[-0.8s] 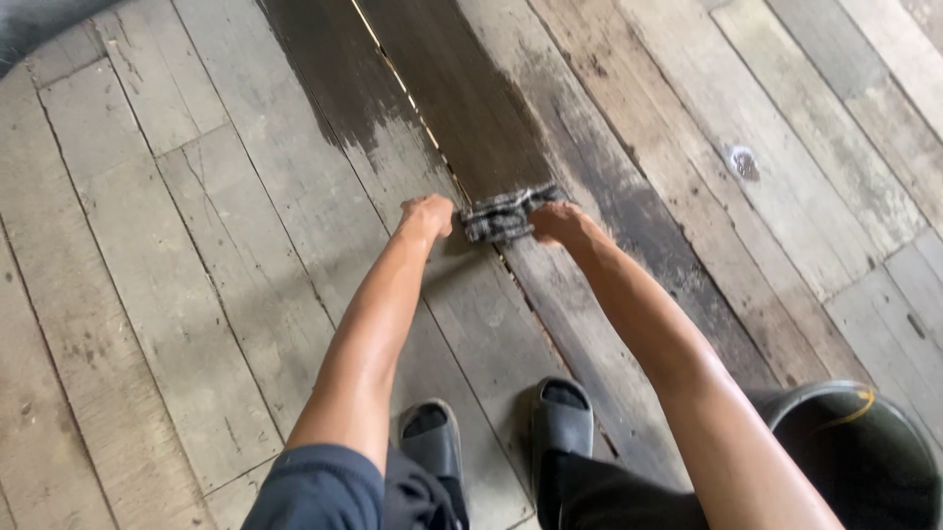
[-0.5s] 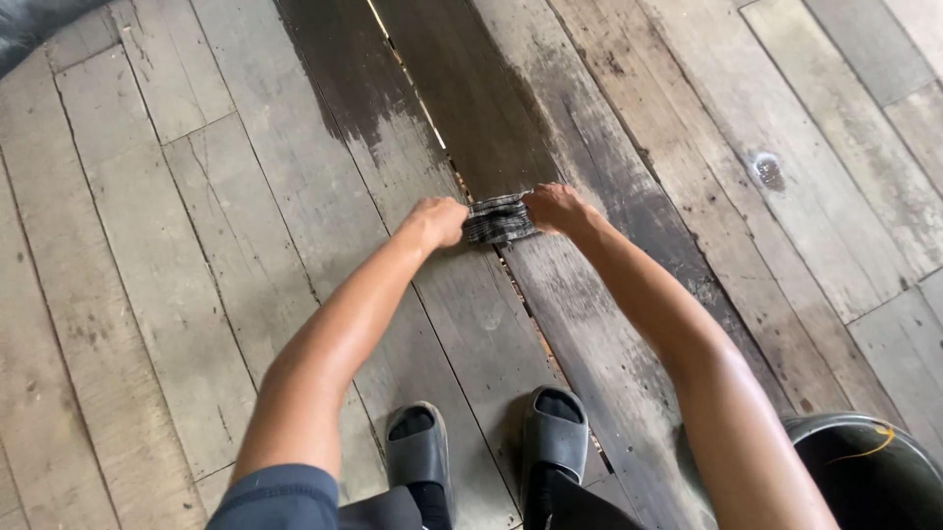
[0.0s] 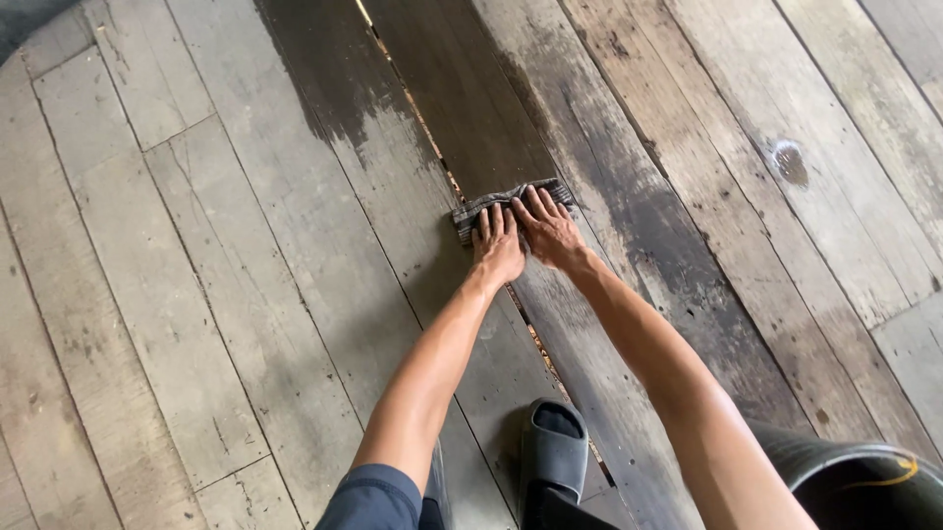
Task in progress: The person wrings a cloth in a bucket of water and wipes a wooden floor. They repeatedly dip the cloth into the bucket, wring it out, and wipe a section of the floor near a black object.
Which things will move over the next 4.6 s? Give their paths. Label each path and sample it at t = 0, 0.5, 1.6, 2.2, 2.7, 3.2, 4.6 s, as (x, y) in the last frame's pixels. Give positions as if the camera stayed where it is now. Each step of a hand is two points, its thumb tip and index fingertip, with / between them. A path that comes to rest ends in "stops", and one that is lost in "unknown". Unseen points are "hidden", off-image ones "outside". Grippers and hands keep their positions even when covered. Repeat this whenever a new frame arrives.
gray striped cloth: (511, 208) (481, 111) (495, 154) (530, 197) (501, 145) (470, 114) (533, 115)
left hand: (515, 250)/(507, 214) (487, 155)/(475, 117) (504, 206)/(497, 165) (545, 256)/(529, 211) (513, 188)/(499, 149) (475, 168)/(470, 130) (540, 172)/(523, 127)
right hand: (522, 234)/(511, 201) (495, 132)/(477, 100) (510, 182)/(497, 151) (544, 231)/(532, 195) (515, 175)/(499, 135) (484, 144)/(467, 105) (523, 130)/(520, 109)

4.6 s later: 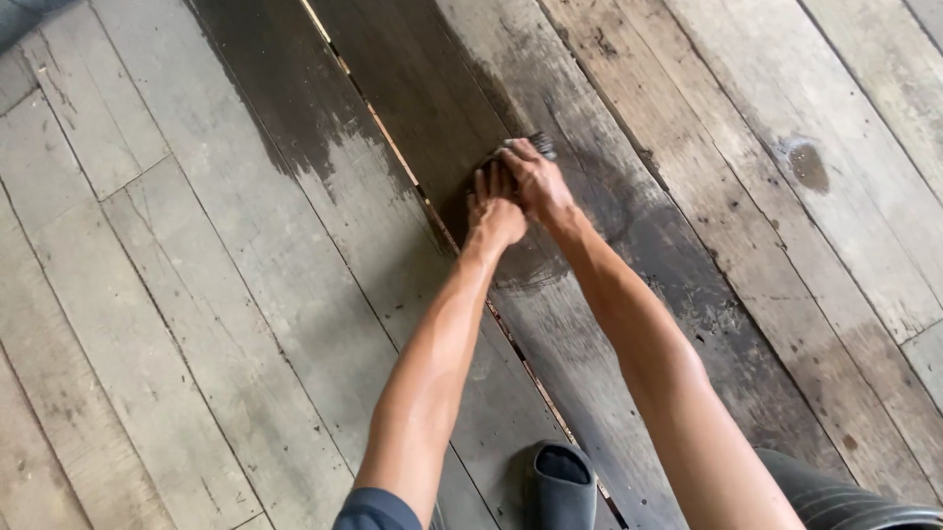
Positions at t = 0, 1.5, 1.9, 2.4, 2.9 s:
gray striped cloth: (519, 156) (503, 205) (495, 159) (493, 205) (485, 171)
left hand: (530, 216)/(510, 168) (481, 218)/(473, 200) (448, 184)/(449, 166) (506, 265)/(493, 225) (466, 213)/(466, 170)
right hand: (508, 174)/(504, 150) (537, 185)/(534, 173) (535, 155)/(527, 126) (513, 242)/(495, 214) (491, 181)/(467, 157)

